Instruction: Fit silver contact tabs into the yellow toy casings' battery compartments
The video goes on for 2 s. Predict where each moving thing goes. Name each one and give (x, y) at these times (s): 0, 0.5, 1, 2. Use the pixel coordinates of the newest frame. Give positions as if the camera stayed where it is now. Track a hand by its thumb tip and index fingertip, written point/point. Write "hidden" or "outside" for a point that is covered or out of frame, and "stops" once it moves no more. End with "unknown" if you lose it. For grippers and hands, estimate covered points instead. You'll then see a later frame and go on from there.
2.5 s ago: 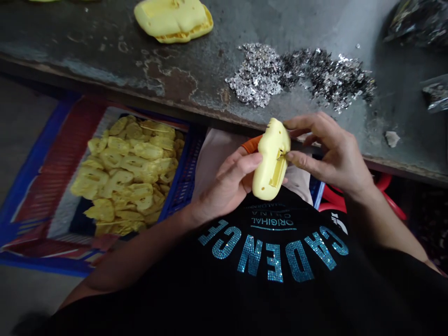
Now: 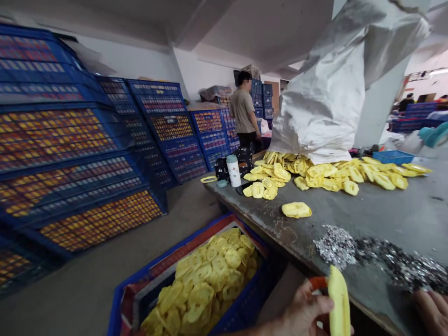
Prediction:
yellow toy casing: (339, 303) (349, 312) (353, 319) (355, 328)
silver contact tab: hidden (389, 305) (373, 306) (367, 310)
left hand: (331, 308)/(333, 286) (346, 297)/(348, 294) (341, 290)/(372, 316) (343, 293)/(373, 322)

